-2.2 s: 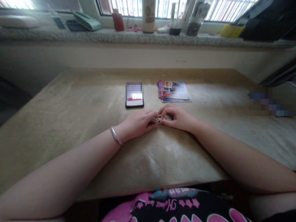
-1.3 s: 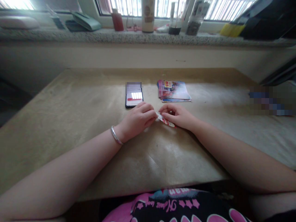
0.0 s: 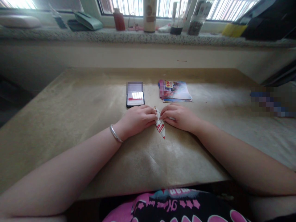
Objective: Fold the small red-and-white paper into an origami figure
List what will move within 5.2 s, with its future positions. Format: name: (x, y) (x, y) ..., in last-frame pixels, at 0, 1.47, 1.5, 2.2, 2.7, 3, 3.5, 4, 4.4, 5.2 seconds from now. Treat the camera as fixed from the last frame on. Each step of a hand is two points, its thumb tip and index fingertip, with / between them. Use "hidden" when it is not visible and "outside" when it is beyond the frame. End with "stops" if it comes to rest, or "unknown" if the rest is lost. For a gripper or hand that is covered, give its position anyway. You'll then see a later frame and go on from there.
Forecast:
small red-and-white folded paper: (160, 124) (160, 121) (160, 121) (158, 116) (157, 115) stops
left hand: (157, 122)/(156, 120) (157, 122)/(154, 123) (157, 122)/(154, 123) (155, 119)/(154, 121) (156, 120)/(154, 122) (156, 119)/(155, 120) (154, 116)/(152, 118) (155, 116)/(152, 117) (154, 116)/(153, 112) (155, 116)/(152, 117)
right hand: (164, 119)/(161, 121) (162, 122)/(162, 121) (161, 123)/(162, 121) (161, 120)/(162, 119) (161, 121)/(161, 120) (163, 118)/(162, 119) (162, 116)/(163, 118) (160, 114)/(163, 117) (160, 114)/(162, 116) (159, 116)/(161, 115)

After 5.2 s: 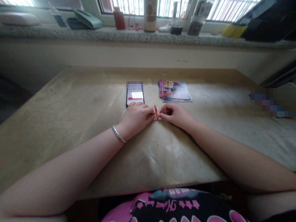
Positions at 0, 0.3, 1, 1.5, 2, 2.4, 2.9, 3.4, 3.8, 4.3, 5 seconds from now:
left hand: (155, 116)/(152, 117) (155, 116)/(152, 117) (155, 118)/(155, 120) (152, 120)/(155, 121) (150, 121)/(154, 121) (149, 120)/(155, 120) (153, 120)/(158, 119) (154, 119)/(155, 119) (154, 116)/(152, 119) (152, 116)/(154, 115) (152, 117)/(156, 116)
right hand: (159, 116)/(161, 114) (159, 116)/(161, 114) (160, 120)/(160, 121) (164, 120)/(160, 121) (165, 121)/(161, 122) (163, 120)/(161, 118) (165, 118)/(161, 118) (163, 121)/(163, 120) (164, 117)/(163, 119) (163, 115)/(163, 115) (162, 119)/(161, 116)

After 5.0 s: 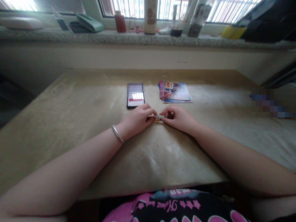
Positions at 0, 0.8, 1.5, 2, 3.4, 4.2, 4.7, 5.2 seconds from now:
left hand: (153, 118)/(156, 117) (157, 119)/(154, 121) (152, 118)/(148, 120) (149, 118)/(150, 119) (157, 121)/(157, 121) (155, 123)/(156, 123) (156, 125)/(157, 121) (156, 117)/(155, 116)
right hand: (162, 119)/(161, 117) (162, 119)/(163, 120) (162, 119)/(164, 121) (163, 118)/(163, 119) (163, 120)/(163, 121) (165, 124)/(163, 124) (164, 121)/(164, 120) (164, 120)/(162, 120)

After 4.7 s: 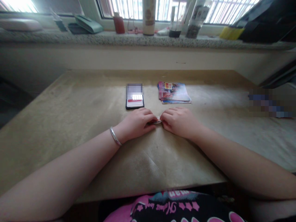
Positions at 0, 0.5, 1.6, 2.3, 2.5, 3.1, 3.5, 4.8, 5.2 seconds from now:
small red-and-white folded paper: (158, 122) (157, 117) (156, 113) (154, 119) (154, 119) (157, 111) (155, 117) (157, 125) (157, 125)
left hand: (155, 126)/(156, 122) (155, 118)/(154, 117) (154, 116)/(154, 119) (155, 111)/(152, 114) (155, 110)/(152, 111) (158, 116)/(156, 118) (157, 115)/(155, 117) (158, 125)/(157, 125) (160, 124)/(157, 127)
right hand: (163, 122)/(163, 121) (164, 121)/(161, 121) (158, 118)/(160, 121) (159, 123)/(162, 125) (158, 122)/(161, 125) (159, 119)/(160, 121) (159, 120)/(157, 117) (160, 126)/(161, 118) (164, 125)/(165, 122)

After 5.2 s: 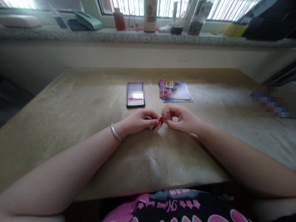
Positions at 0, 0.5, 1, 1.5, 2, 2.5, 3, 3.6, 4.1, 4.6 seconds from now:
small red-and-white folded paper: (158, 124) (158, 120) (158, 119) (159, 120) (158, 120) (157, 115) (156, 113) stops
left hand: (161, 123)/(158, 126) (161, 118)/(158, 119) (161, 118)/(158, 118) (162, 119)/(158, 119) (162, 121)/(159, 122) (161, 118)/(158, 121) (162, 115)/(158, 118) (160, 114)/(158, 116) (159, 115)/(157, 116) (161, 111)/(156, 118)
right hand: (165, 123)/(166, 120) (167, 118)/(167, 117) (165, 118)/(165, 115) (165, 118)/(166, 119) (164, 117)/(165, 118) (164, 117)/(164, 118) (164, 116)/(164, 118) (162, 117)/(163, 118) (158, 117)/(160, 118) (162, 114)/(163, 114)

